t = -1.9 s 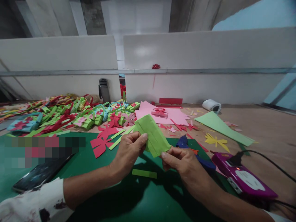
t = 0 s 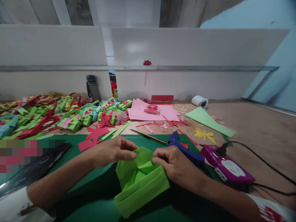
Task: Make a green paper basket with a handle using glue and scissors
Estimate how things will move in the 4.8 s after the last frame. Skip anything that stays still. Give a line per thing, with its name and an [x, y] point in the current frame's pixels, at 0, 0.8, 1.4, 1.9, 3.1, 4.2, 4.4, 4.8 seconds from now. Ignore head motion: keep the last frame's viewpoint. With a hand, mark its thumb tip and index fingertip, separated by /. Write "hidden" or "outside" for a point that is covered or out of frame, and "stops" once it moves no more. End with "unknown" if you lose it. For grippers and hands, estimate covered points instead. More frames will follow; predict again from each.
folded green paper basket: [141, 181] [136, 172] [133, 166] [136, 168] [128, 158] [127, 160] [128, 162] [129, 164]
blue hot glue gun: [185, 150] [185, 150] [177, 141] [161, 123] [167, 134] [161, 141] [163, 141] [160, 142]
left hand: [140, 156]/[143, 159] [137, 154]/[136, 156] [134, 152]/[136, 152] [137, 150]/[139, 152] [128, 136]/[128, 144] [128, 137]/[130, 145] [129, 139]/[131, 146] [129, 141]/[131, 145]
right hand: [153, 157]/[160, 168] [178, 135]/[178, 136] [184, 143]/[181, 134] [156, 137]/[160, 137] [165, 147]/[163, 143] [162, 153]/[172, 160] [165, 156]/[170, 159] [164, 156]/[172, 162]

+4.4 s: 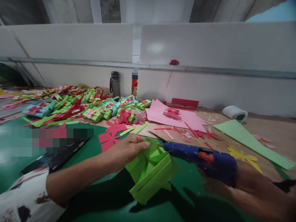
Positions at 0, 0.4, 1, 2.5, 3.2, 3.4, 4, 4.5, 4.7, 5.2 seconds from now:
folded green paper basket: [151, 170] [151, 173] [151, 173] [152, 183] [151, 176] [151, 183] [176, 191] [176, 195] [174, 193] [173, 192]
long green paper strip: [140, 128] [140, 128] [140, 128] [140, 128] [152, 118] [155, 116] [182, 126] [214, 143] [227, 149] [248, 158]
left hand: [154, 144]/[154, 153] [153, 147]/[154, 152] [153, 145]/[151, 154] [152, 160]/[153, 170] [148, 154]/[150, 168] [150, 157]/[153, 170] [172, 162]/[173, 174] [168, 165]/[164, 180] [167, 163]/[167, 176] [161, 162]/[171, 174]
right hand: [199, 177]/[204, 182] [200, 178]/[208, 187] [199, 174]/[205, 180] [160, 137]/[158, 137] [148, 123]/[145, 126] [160, 124]/[158, 128] [173, 139]/[169, 139] [174, 153]/[176, 150] [178, 153]/[181, 152] [179, 157]/[184, 156]

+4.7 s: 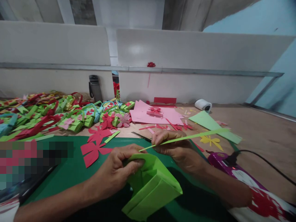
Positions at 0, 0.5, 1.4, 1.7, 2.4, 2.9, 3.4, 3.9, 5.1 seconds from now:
folded green paper basket: [152, 186] [151, 184] [146, 179] [148, 180] [150, 177] [149, 177] [150, 176] [150, 178] [151, 184]
long green paper strip: [185, 138] [195, 143] [191, 118] [191, 119] [183, 119] [184, 117] [174, 118] [176, 117] [186, 117]
left hand: [145, 160]/[147, 171] [140, 160]/[149, 169] [148, 159]/[147, 159] [149, 158]/[152, 157] [149, 151]/[153, 156] [147, 150]/[149, 157] [148, 156]/[154, 156] [152, 160]/[153, 158] [152, 159]/[153, 162]
right hand: [154, 149]/[156, 147] [154, 152]/[157, 150] [164, 133]/[164, 134] [160, 135]/[162, 140] [156, 136]/[159, 146] [157, 137]/[161, 147] [154, 138]/[159, 149] [154, 139]/[158, 148] [151, 152]/[147, 154]

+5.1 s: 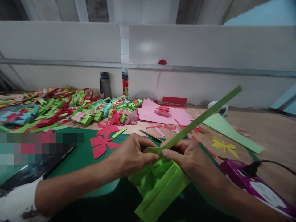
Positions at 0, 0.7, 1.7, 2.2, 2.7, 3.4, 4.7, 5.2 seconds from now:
folded green paper basket: [159, 183] [158, 185] [161, 187] [164, 185] [165, 186] [163, 183] [160, 176] [158, 174]
long green paper strip: [202, 118] [205, 119] [199, 120] [189, 115] [173, 129] [162, 136] [161, 152] [161, 149]
left hand: [161, 159]/[162, 162] [165, 156]/[163, 158] [168, 158]/[162, 160] [165, 156]/[167, 159] [169, 158]/[165, 154] [165, 158]/[166, 158] [160, 155]/[165, 160] [159, 152]/[163, 159]
right hand: [160, 151]/[156, 153] [162, 154]/[157, 157] [161, 154]/[157, 157] [165, 147]/[159, 148] [166, 149]/[171, 156] [163, 151]/[164, 153] [172, 153]/[169, 164] [172, 151]/[171, 162]

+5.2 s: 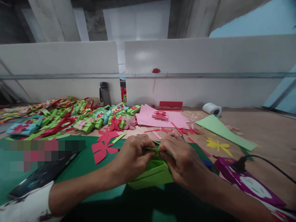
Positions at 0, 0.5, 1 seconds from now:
folded green paper basket: [152, 171] [154, 166] [158, 134]
long green paper strip: [154, 149] [140, 128] [131, 113]
left hand: [153, 152]/[156, 157] [154, 151]/[160, 152] [129, 120]/[141, 132]
right hand: [164, 150]/[163, 160] [164, 147]/[163, 156] [170, 128]/[168, 133]

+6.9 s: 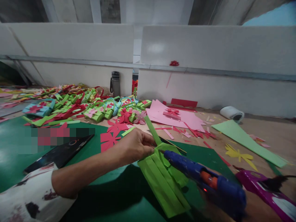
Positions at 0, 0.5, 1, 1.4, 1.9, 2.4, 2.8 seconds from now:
folded green paper basket: [163, 179] [166, 177] [162, 186] [170, 199] [168, 193] [170, 195] [172, 199]
blue hot glue gun: hidden hidden [198, 156] [198, 168] [198, 168] hidden hidden
long green paper strip: [152, 130] [152, 130] [157, 132] [168, 143] [168, 149] [169, 156] [168, 163]
left hand: [159, 154]/[170, 150] [159, 154]/[169, 149] [157, 157]/[168, 153] [164, 168]/[178, 170] [162, 162]/[160, 156] [162, 162]/[166, 163] [163, 163]/[166, 169]

